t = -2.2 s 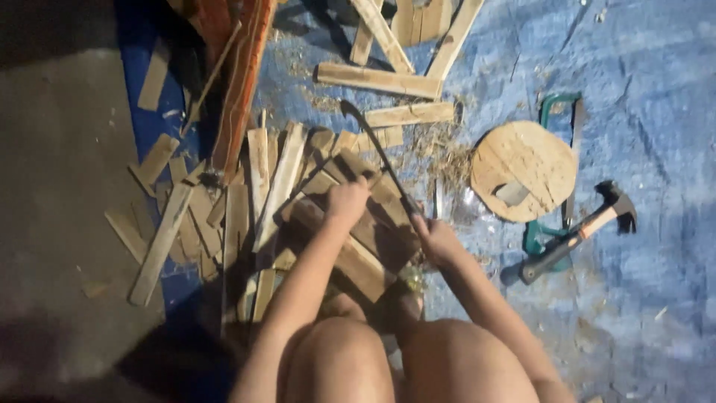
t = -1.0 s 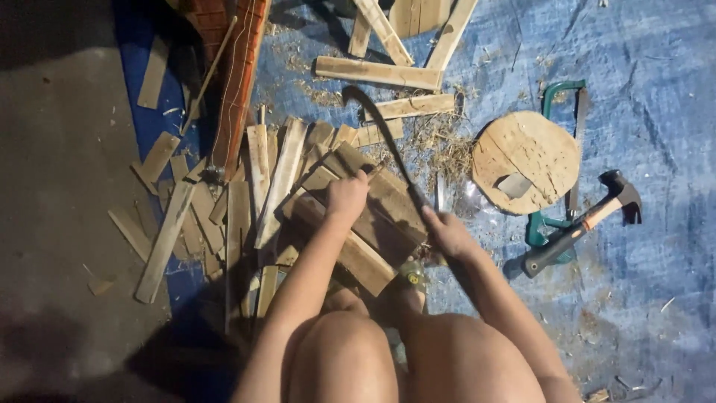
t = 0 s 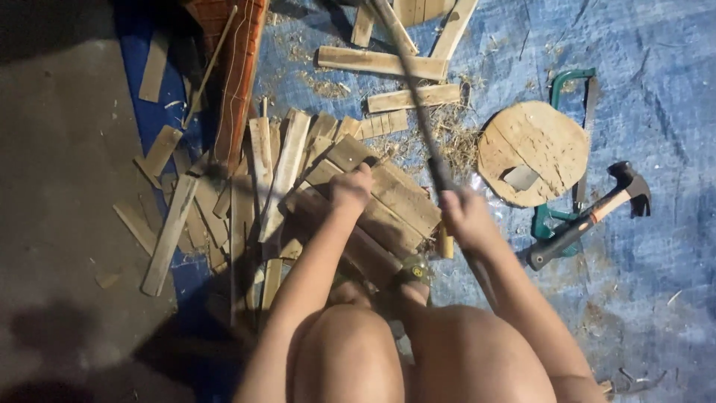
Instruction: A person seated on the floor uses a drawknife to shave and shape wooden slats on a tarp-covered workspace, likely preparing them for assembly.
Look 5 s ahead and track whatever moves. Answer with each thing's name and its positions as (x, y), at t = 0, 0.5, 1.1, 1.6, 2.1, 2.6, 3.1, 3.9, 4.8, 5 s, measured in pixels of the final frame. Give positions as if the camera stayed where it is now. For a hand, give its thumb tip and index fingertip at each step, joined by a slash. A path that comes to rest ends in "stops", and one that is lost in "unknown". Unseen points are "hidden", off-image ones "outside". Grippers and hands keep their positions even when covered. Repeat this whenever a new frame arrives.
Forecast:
long hooked machete: (435, 159) (411, 188) (413, 190) (435, 162) (410, 188) (407, 190) (426, 167) (411, 194) stops
right hand: (445, 190)/(443, 209) (421, 211)/(427, 228) (421, 212)/(426, 231) (444, 196)/(441, 209) (415, 209)/(423, 226) (410, 203)/(416, 225) (435, 195)/(438, 206) (430, 208)/(426, 242) (419, 213)/(424, 228) (424, 210)/(436, 221)

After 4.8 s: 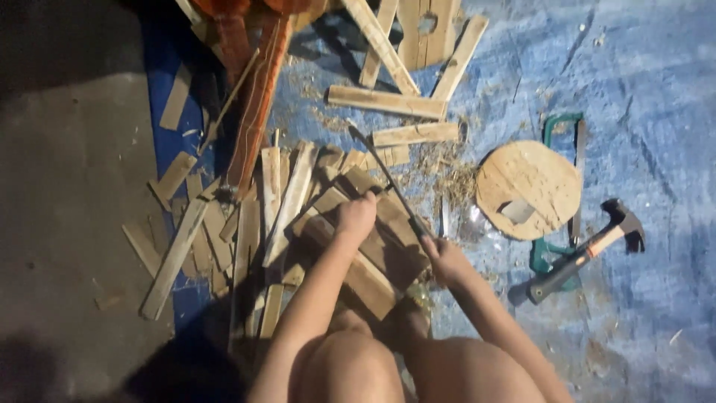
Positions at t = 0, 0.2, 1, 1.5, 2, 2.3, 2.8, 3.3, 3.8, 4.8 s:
long hooked machete: (413, 218) (417, 215) (416, 216) (414, 217) (417, 222) (428, 196) (414, 213) (414, 219) (426, 193) (414, 213)
right hand: (422, 238)/(427, 252) (427, 235)/(438, 246) (422, 239)/(429, 253) (420, 238)/(425, 255) (425, 233)/(424, 247) (437, 226)/(437, 242) (417, 233)/(423, 248) (423, 240)/(423, 260) (431, 225)/(435, 236) (419, 230)/(422, 253)

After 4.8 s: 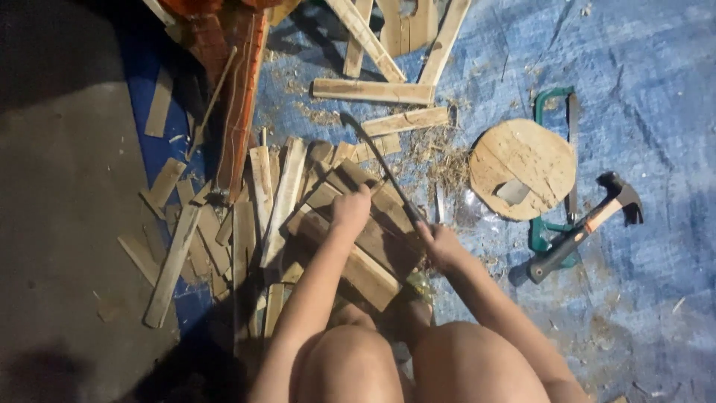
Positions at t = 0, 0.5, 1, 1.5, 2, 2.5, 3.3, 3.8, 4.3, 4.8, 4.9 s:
long hooked machete: (408, 205) (412, 197) (412, 205) (411, 213) (413, 212) (412, 208) (408, 208) (409, 206) (406, 207) (419, 185) (431, 173)
right hand: (414, 222)/(419, 244) (420, 221)/(423, 237) (419, 225)/(426, 243) (418, 233)/(424, 249) (422, 232)/(428, 253) (420, 230)/(428, 251) (417, 228)/(422, 247) (419, 225)/(427, 243) (417, 232)/(434, 243) (422, 214)/(430, 229) (437, 207)/(436, 219)

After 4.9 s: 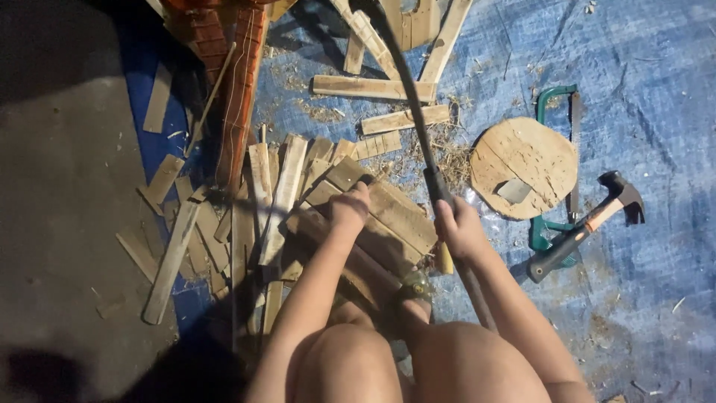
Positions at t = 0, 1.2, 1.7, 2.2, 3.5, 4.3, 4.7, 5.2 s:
long hooked machete: (431, 168) (408, 205) (411, 204) (434, 177) (411, 204) (440, 193) (439, 199) (446, 207)
short thin brown wooden board: (369, 187) (370, 190) (371, 187) (370, 189) (372, 187) (372, 188) (381, 195) (367, 201)
left hand: (363, 194)/(357, 193) (364, 196)/(358, 194) (366, 191)/(359, 192) (364, 205)/(358, 194) (365, 198)/(361, 192) (374, 199)/(361, 194) (385, 203)/(367, 200) (374, 211)/(374, 199)
right hand: (437, 202)/(436, 214) (415, 223)/(423, 247) (418, 228)/(427, 244) (443, 208)/(443, 228) (421, 225)/(424, 244) (447, 214)/(441, 228) (446, 219)/(442, 237) (453, 224)/(449, 242)

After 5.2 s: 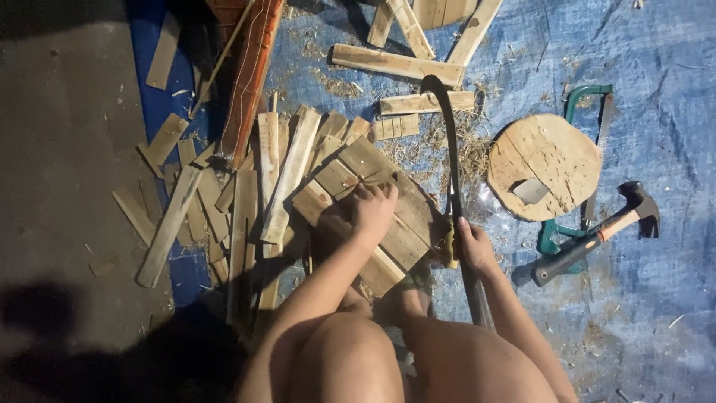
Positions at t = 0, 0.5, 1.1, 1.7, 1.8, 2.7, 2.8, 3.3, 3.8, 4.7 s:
long hooked machete: (456, 199) (455, 202) (462, 205) (458, 204) (461, 204) (433, 205) (422, 214) (408, 222) (412, 222) (431, 212)
short thin brown wooden board: (378, 186) (377, 187) (372, 196) stops
whitish wooden slat with grey stains: (291, 175) (291, 175) (291, 175) (290, 167) (291, 166) (340, 212) (345, 214) (346, 216) (347, 218) (301, 154)
left hand: (384, 197)/(385, 185) (386, 193)/(377, 192) (356, 197)/(354, 183) (286, 226)/(267, 226) (277, 224)/(263, 224) (299, 241)/(287, 224) (300, 248)/(289, 223) (310, 246)/(292, 229) (310, 246)/(292, 229) (273, 196)/(267, 196)
right hand: (462, 218)/(455, 236) (462, 220)/(455, 238) (467, 224)/(461, 237) (465, 222)/(459, 239) (464, 221)/(458, 239) (441, 231)/(435, 243) (435, 241)/(433, 255) (422, 248)/(432, 256) (425, 247)/(433, 258) (436, 232)/(436, 252)

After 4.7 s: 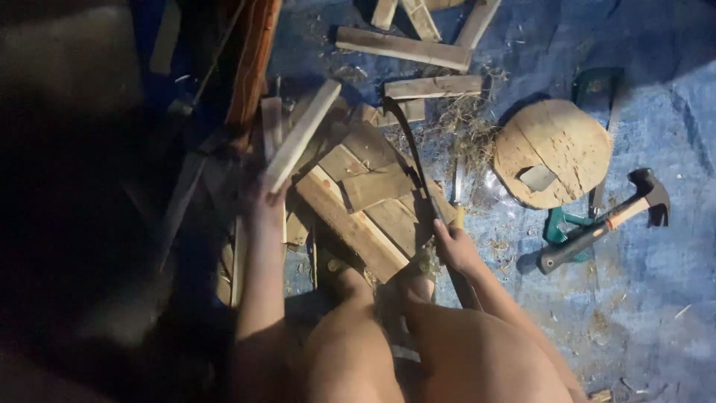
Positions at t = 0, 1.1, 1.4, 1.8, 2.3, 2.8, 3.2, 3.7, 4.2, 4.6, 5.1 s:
long hooked machete: (432, 201) (427, 197) (427, 202) (414, 196) (376, 222) (384, 214) (392, 211) (384, 217) (388, 220) (403, 203) (394, 212)
pale yellowish wooden slat: (273, 146) (263, 164) (232, 183) (263, 196) (303, 203) (306, 199) (314, 199) stops
left hand: (273, 182)/(266, 182) (266, 228)/(252, 218) (203, 225)/(222, 241) (198, 237)/(231, 251) (244, 226)/(259, 242) (258, 215)/(251, 223) (295, 223)/(272, 226) (285, 223)/(265, 227) (288, 219)/(268, 227) stops
right hand: (437, 222)/(437, 242) (432, 216)/(434, 240) (431, 221)/(432, 243) (422, 221)/(420, 238) (397, 248)/(402, 247) (401, 236)/(409, 239) (405, 235)/(414, 239) (402, 241)/(412, 238) (405, 247)/(418, 246) (416, 232)/(429, 240) (410, 240)/(422, 243)

